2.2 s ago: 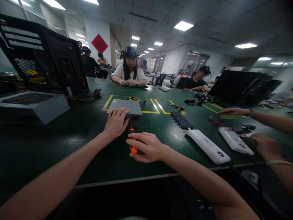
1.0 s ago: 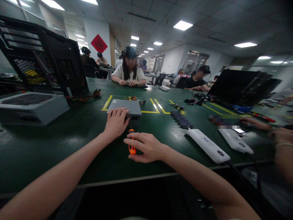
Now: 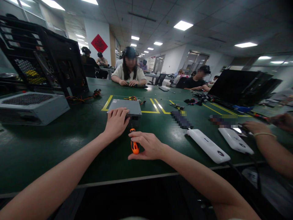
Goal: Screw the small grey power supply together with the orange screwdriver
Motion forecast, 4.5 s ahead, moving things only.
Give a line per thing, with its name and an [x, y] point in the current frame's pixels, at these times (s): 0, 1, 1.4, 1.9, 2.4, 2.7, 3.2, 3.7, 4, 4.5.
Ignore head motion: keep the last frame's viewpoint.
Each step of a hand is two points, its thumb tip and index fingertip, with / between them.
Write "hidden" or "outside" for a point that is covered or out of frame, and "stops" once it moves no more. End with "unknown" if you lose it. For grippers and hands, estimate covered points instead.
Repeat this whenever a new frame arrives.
orange and black screwdriver: [134, 142] [146, 141] [146, 142] [145, 142] [140, 146] [135, 149] [134, 147] stops
left hand: [128, 118]/[129, 112] [133, 131]/[133, 131] [132, 131]/[132, 131] [131, 130]/[131, 131] [131, 121]/[131, 121] [126, 116]/[129, 117] stops
right hand: [129, 163]/[132, 143] [142, 150]/[143, 141] [142, 151]/[143, 142] [140, 151]/[141, 143] [136, 167]/[135, 151] [132, 172]/[131, 156] [131, 169]/[130, 153] [131, 168]/[130, 153] stops

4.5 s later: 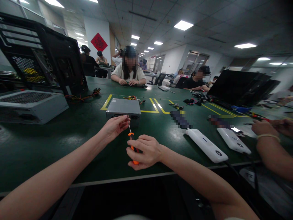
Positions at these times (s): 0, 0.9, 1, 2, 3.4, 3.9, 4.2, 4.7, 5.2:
orange and black screwdriver: [133, 145] [132, 145] [132, 145] [132, 148] [140, 140] [141, 139] [140, 138] [138, 139] [136, 139]
left hand: [127, 117]/[128, 117] [127, 118]/[128, 118] [127, 117]/[128, 118] [129, 119]/[130, 121] [135, 127]/[136, 128] [123, 116]/[127, 113] [124, 117]/[127, 112] [124, 119]/[128, 113] [125, 119]/[128, 113]
right hand: [129, 165]/[128, 152] [128, 166]/[128, 152] [128, 166]/[128, 152] [128, 173]/[127, 152] [135, 153]/[136, 143] [135, 152]/[135, 143] [135, 151]/[135, 140] [132, 153]/[134, 138] [132, 153]/[135, 139]

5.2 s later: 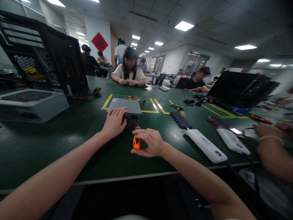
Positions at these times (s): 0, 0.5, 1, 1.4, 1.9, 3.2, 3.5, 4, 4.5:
orange and black screwdriver: [137, 139] [144, 130] [145, 129] [145, 135] [146, 136] [140, 136] [139, 132] [133, 132] [131, 134]
right hand: [132, 153]/[135, 138] [137, 141]/[139, 138] [147, 137]/[146, 136] [147, 138]/[145, 136] [145, 137]/[144, 135] [141, 142]/[136, 140] [138, 139]/[134, 137] [128, 143]/[127, 142] [126, 145]/[126, 137]

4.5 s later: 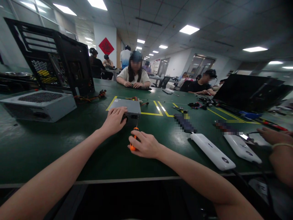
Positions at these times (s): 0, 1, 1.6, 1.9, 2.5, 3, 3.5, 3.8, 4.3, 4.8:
orange and black screwdriver: [135, 136] [141, 130] [142, 133] stops
right hand: [130, 147]/[130, 139] [140, 140]/[137, 136] [136, 144]/[139, 140] [138, 142]/[137, 137] [137, 142]/[139, 137] [141, 139]/[137, 136] [137, 142]/[139, 138] [140, 138]/[138, 135] [138, 141]/[137, 137] [139, 139]/[134, 135]

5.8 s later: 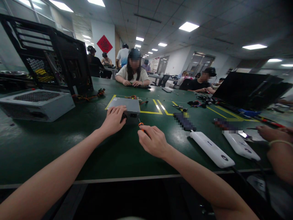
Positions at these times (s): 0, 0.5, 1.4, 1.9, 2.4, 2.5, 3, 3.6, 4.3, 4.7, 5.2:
orange and black screwdriver: [141, 126] [142, 129] [142, 131] [141, 132] [141, 133] [140, 133] [141, 133] [141, 133] [141, 133] [140, 134] [138, 134]
right hand: [141, 136]/[138, 133] [141, 137]/[138, 133] [139, 140]/[138, 135] [137, 142]/[136, 138] [135, 141]/[138, 138] [137, 139]/[138, 138] [140, 138]/[136, 137] [139, 139]/[137, 138] [138, 139]/[138, 139] [138, 141]/[134, 137] [134, 145]/[130, 138]

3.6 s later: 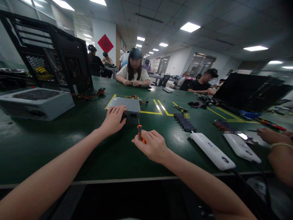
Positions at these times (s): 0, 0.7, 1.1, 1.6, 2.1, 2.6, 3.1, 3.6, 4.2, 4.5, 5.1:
orange and black screwdriver: [141, 133] [141, 134] [140, 134] [138, 135] [139, 135] [138, 134] [138, 134] [137, 134] [135, 135] [137, 135] [142, 132]
right hand: [139, 139]/[136, 138] [137, 140]/[138, 140] [137, 141]/[134, 137] [134, 146]/[130, 139] [137, 141]/[133, 139] [137, 142]/[132, 138] [135, 144]/[132, 138] [135, 145]/[131, 138] [131, 150]/[130, 141] [131, 149]/[132, 140] [139, 138]/[136, 134]

